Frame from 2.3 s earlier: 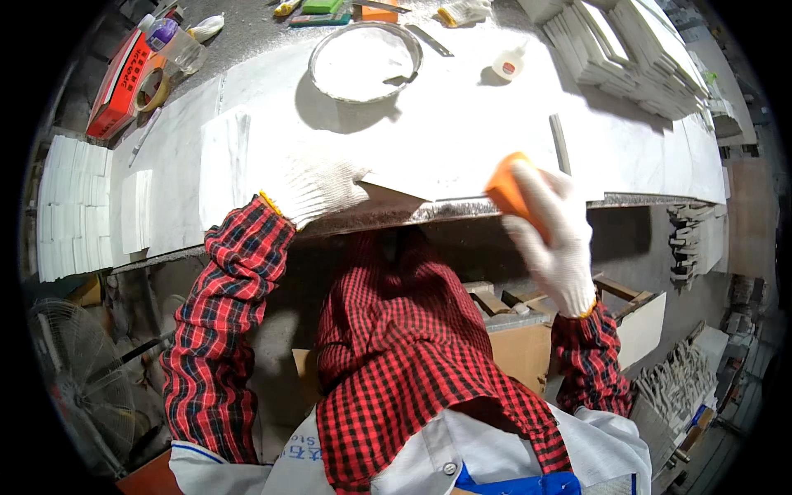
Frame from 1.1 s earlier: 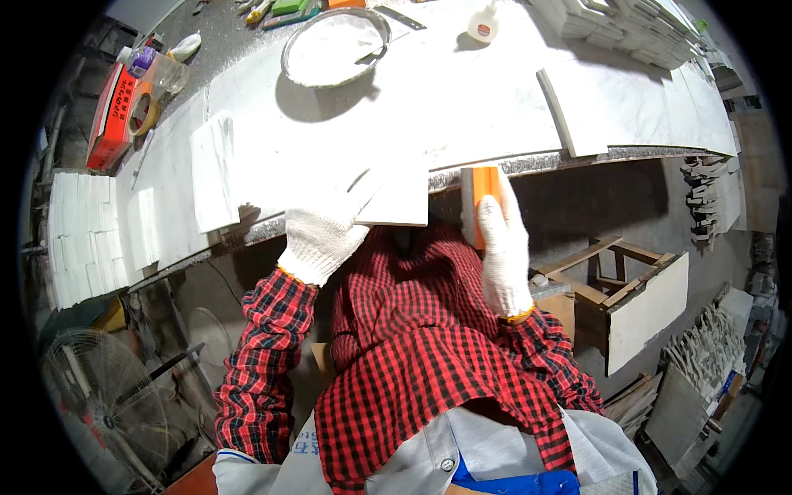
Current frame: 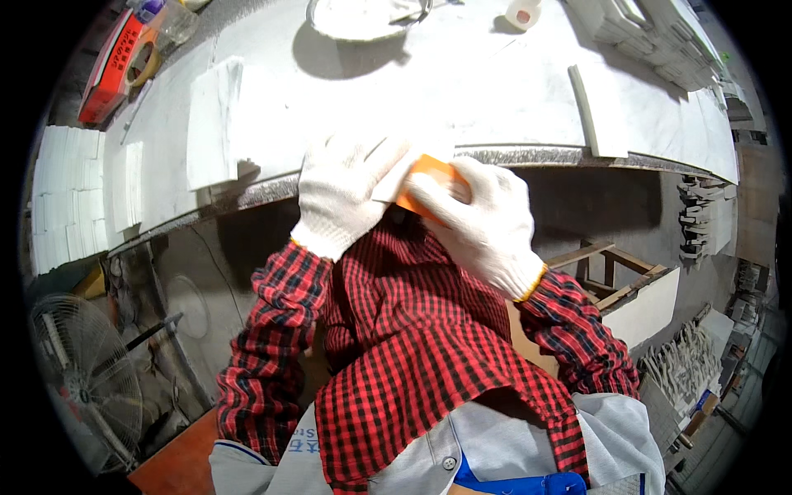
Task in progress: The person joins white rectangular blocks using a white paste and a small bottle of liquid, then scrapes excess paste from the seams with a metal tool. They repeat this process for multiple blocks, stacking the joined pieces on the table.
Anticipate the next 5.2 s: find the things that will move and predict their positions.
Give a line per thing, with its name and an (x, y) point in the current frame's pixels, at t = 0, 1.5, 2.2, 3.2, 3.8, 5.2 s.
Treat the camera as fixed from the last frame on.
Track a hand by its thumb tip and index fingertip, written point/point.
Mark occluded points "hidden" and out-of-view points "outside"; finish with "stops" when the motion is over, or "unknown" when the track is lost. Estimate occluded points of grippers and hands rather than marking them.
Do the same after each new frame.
white marble tile: (398, 171) (431, 178) (406, 109) (430, 42) (548, 93) (601, 135)
orange sanding block: (429, 187) (526, 94) stops
left hand: (394, 173)/(402, 142) (392, 143)/(374, 65) (396, 119)/(376, 55) (410, 8)/outside (510, 58)/(555, 74) (561, 16)/(558, 8)
right hand: (440, 206)/(425, 185) (430, 134)/(417, 148) (409, 131)/(416, 117) (429, 101)/(437, 20) (554, 131)/(582, 40) (644, 167)/(576, 148)

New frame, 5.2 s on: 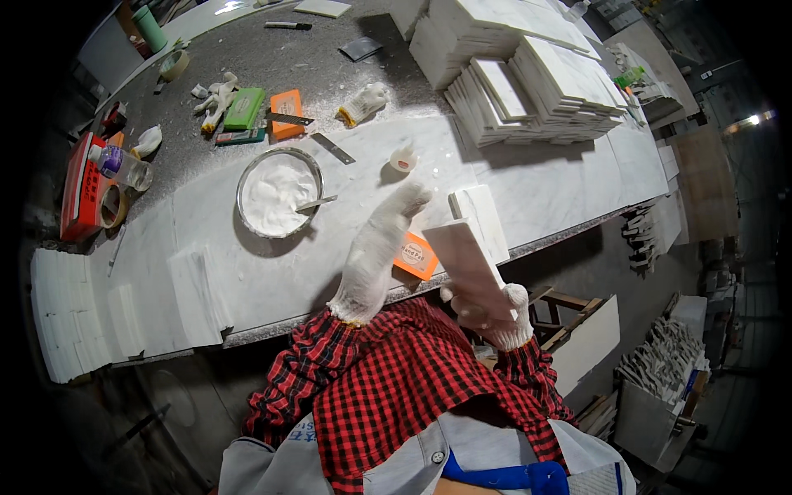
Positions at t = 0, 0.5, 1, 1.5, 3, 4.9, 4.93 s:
white marble tile: (468, 267) (456, 279) (473, 286) (469, 283) (287, 265) (281, 254) (281, 254)
metal scraper blade: (317, 203) (317, 203) (317, 203) (317, 203) (313, 198) (277, 225) (276, 226)
left hand: (402, 221)/(414, 184) (434, 273)/(444, 241) (447, 279)/(465, 254) (457, 287)/(470, 251) (273, 273)/(249, 240) (266, 267)/(243, 232) (266, 267)/(244, 232)
right hand: (502, 290)/(452, 278) (487, 285)/(408, 255) (506, 304)/(436, 278) (493, 288)/(433, 275) (329, 199)/(329, 175) (323, 201)/(322, 204) (322, 202)/(322, 205)

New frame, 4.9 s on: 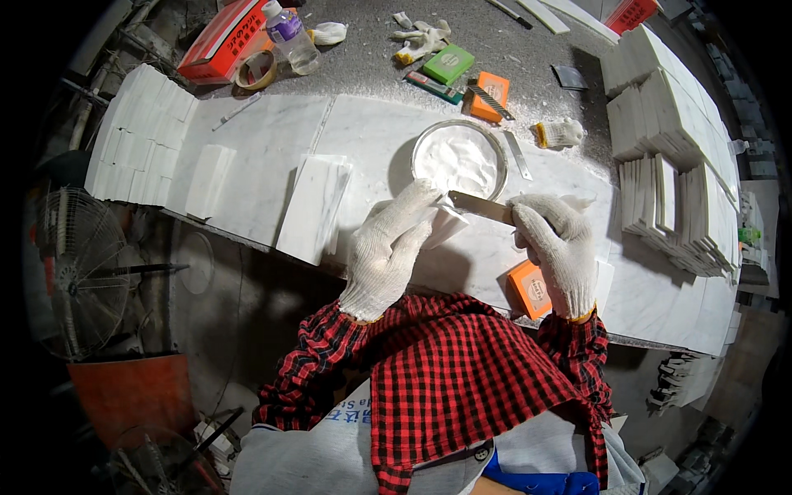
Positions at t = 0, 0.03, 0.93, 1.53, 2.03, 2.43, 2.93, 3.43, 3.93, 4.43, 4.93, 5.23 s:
white marble tile: (443, 225) (443, 225) (445, 225) (441, 229) (446, 228) (452, 229) (452, 230) (460, 235) stops
small glue bottle: (578, 204) (578, 204) (578, 204) (578, 204) (578, 204) (578, 204) (578, 204) (528, 272) (523, 267) (523, 267) (523, 267) (528, 271)
left hand: (419, 227)/(418, 182) (420, 227)/(418, 182) (417, 228)/(418, 187) (410, 231)/(410, 187) (419, 232)/(423, 187) (427, 234)/(434, 189) (438, 236)/(442, 183) (447, 239)/(459, 192) stops
right hand: (520, 208)/(510, 207) (519, 209)/(509, 208) (521, 218)/(517, 210) (513, 228)/(514, 212) (496, 201)/(497, 187) (579, 231)/(597, 221) (572, 214)/(575, 201) (537, 275)/(524, 263) (533, 265)/(521, 258) (531, 266)/(521, 258) (532, 266)/(521, 257) (537, 273)/(525, 262)

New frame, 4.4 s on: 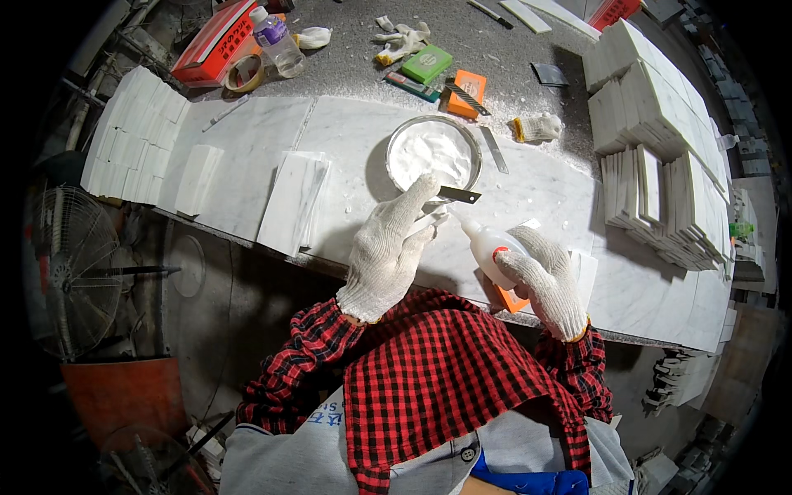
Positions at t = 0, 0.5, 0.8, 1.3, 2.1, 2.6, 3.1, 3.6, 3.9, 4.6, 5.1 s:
white marble tile: (429, 220) (430, 220) (430, 223) (431, 219) (403, 225) (400, 216) (406, 210) (414, 207) (426, 225) (439, 230) (459, 211)
metal scraper blade: (458, 194) (458, 194) (458, 194) (458, 194) (458, 194) (458, 194) (469, 173) (475, 158) (466, 171) (471, 150) (515, 165)
small glue bottle: (493, 252) (493, 253) (499, 257) (558, 209) (568, 210) stops
left hand: (420, 230)/(427, 180) (421, 231)/(428, 181) (421, 231)/(426, 181) (423, 227)/(421, 172) (393, 216)/(381, 162) (392, 217)/(386, 163) (390, 203)/(384, 147) (405, 197)/(397, 143) (401, 183)/(396, 157) (405, 184)/(411, 164) (423, 170)/(432, 161)
right hand: (501, 252)/(494, 247) (503, 252)/(494, 246) (507, 259)/(498, 251) (556, 216)/(560, 204) (567, 218)/(583, 210) (474, 205)/(484, 179) (500, 178)/(486, 178) (507, 171)/(499, 166) (485, 177)/(483, 172) (496, 168)/(493, 161) (535, 184)/(533, 175)

